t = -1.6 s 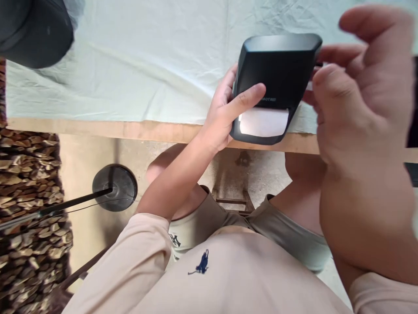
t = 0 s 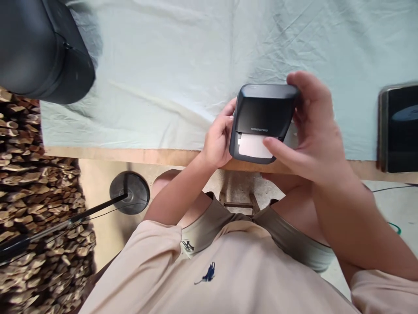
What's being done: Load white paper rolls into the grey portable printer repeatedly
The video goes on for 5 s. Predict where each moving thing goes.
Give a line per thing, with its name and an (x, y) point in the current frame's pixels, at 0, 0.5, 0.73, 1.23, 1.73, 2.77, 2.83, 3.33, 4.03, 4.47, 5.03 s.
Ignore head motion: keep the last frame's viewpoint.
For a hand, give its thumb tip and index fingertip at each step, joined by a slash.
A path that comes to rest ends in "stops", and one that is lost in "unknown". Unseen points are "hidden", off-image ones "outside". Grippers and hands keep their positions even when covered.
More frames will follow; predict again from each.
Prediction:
white paper roll with wide core: (255, 145) (266, 117) (270, 120) (277, 119) (394, 58) (350, 88) stops
white paper roll with narrow core: (319, 110) (319, 110) (319, 110) (319, 110) (319, 110) (308, 109) (308, 109) (365, 80) (275, 114) (265, 122) (266, 144)
left hand: (238, 115)/(247, 109) (244, 106)/(254, 102) (253, 110)/(259, 100) (253, 108)/(260, 99) (246, 103)/(257, 100) (249, 105)/(257, 105) (249, 105)/(258, 105) (249, 105)/(259, 101) (245, 106)/(254, 97) (261, 127)/(251, 91) (260, 125)/(251, 87)
right hand: (266, 142)/(296, 70) (333, 70)/(337, 52) (280, 108)/(274, 103) (280, 126)/(273, 100) (396, 61)/(412, 33) (296, 118)/(307, 93) (296, 117)/(304, 94) (354, 91)/(367, 30) (281, 116)/(273, 115) (296, 114)/(298, 100) (302, 106)/(293, 76)

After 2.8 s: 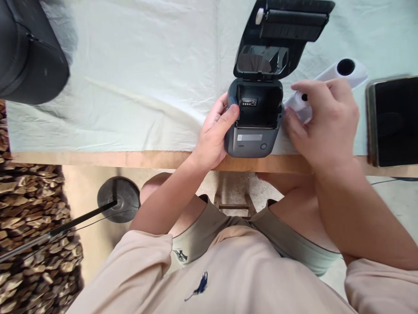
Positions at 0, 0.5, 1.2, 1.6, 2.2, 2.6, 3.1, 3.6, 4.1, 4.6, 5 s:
white paper roll with narrow core: (298, 105) (358, 66) (263, 109) (253, 118) (256, 142) (250, 146) (246, 142) (256, 112) (262, 118) (318, 91) (294, 106)
left hand: (236, 101)/(245, 100) (236, 100)/(247, 96) (231, 100)/(241, 91) (249, 123)/(238, 86) (247, 121)/(237, 81) (242, 105)/(247, 99) (227, 109)/(228, 111) (235, 99)/(249, 103) (248, 109)/(252, 100) (230, 101)/(237, 101) (233, 101)/(239, 100)
right hand: (287, 114)/(293, 89) (346, 80)/(356, 12) (270, 111)/(262, 110) (285, 106)/(286, 91) (292, 97)/(280, 67) (261, 122)/(271, 76) (260, 133)/(276, 61) (346, 37)/(336, 62) (264, 123)/(258, 103) (300, 92)/(311, 87) (274, 118)/(290, 88)

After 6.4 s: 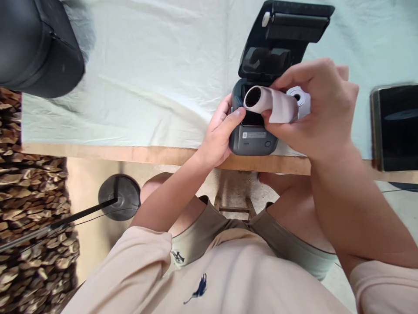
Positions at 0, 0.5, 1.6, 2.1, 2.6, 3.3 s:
grey portable printer: (254, 118) (255, 119) (254, 127) (264, 124) (260, 119) (266, 125)
white paper roll with wide core: (270, 103) (271, 109) (246, 157) (259, 155) (253, 145) (274, 123)
left hand: (242, 104)/(249, 99) (245, 104)/(252, 100) (242, 118)/(250, 102) (229, 109)/(246, 106) (228, 101)/(240, 100) (254, 108)/(266, 105)
right hand: (268, 111)/(275, 93) (268, 113)/(267, 101) (271, 142)/(287, 86) (277, 140)/(292, 82) (270, 135)/(296, 80) (308, 103)/(308, 102)

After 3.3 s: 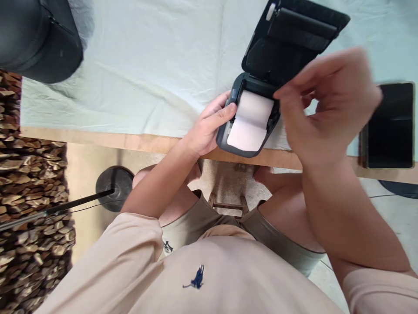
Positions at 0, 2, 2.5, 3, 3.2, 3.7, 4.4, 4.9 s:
grey portable printer: (250, 115) (242, 108) (241, 107) (244, 107) (244, 107) (241, 106) (248, 107) (241, 107)
white paper roll with wide core: (253, 111) (345, 83) stops
white paper roll with narrow core: hidden hidden (318, 28) (260, 91) (267, 88) (247, 102) (249, 110) (234, 135)
left hand: (237, 96)/(251, 96) (219, 93)/(237, 96) (223, 89)/(239, 88) (233, 93)/(244, 87) (235, 94)/(244, 86) (229, 94)/(237, 91) (241, 129)/(236, 74) (231, 98)/(235, 90)

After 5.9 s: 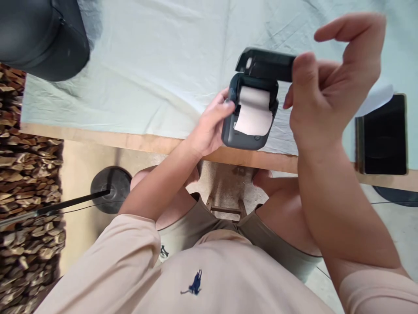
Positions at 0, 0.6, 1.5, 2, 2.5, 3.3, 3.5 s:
white paper roll with wide core: (375, 99) (375, 99) (375, 99) (346, 90) (320, 70) (242, 107) (252, 116)
white paper roll with narrow core: (255, 101) (258, 114) (292, 96) (292, 105) stops
left hand: (235, 94)/(244, 93) (249, 112)/(250, 92) (236, 101)/(244, 91) (237, 103)/(244, 92) (238, 101)/(243, 88) (245, 109)/(241, 88) (252, 127)/(243, 84)
right hand: (302, 55)/(311, 56) (259, 120)/(255, 98) (284, 113)/(299, 84) (328, 100)/(361, 67) (310, 88)/(323, 51) (274, 106)/(267, 97) (333, 67)/(353, 7)

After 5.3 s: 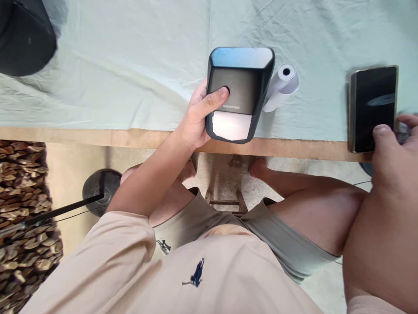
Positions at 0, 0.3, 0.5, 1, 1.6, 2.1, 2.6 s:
left hand: (230, 81)/(239, 73) (229, 82)/(235, 72) (216, 89)/(229, 63) (223, 89)/(235, 78) (218, 89)/(232, 69) (217, 90)/(229, 74) (209, 75)/(220, 80)

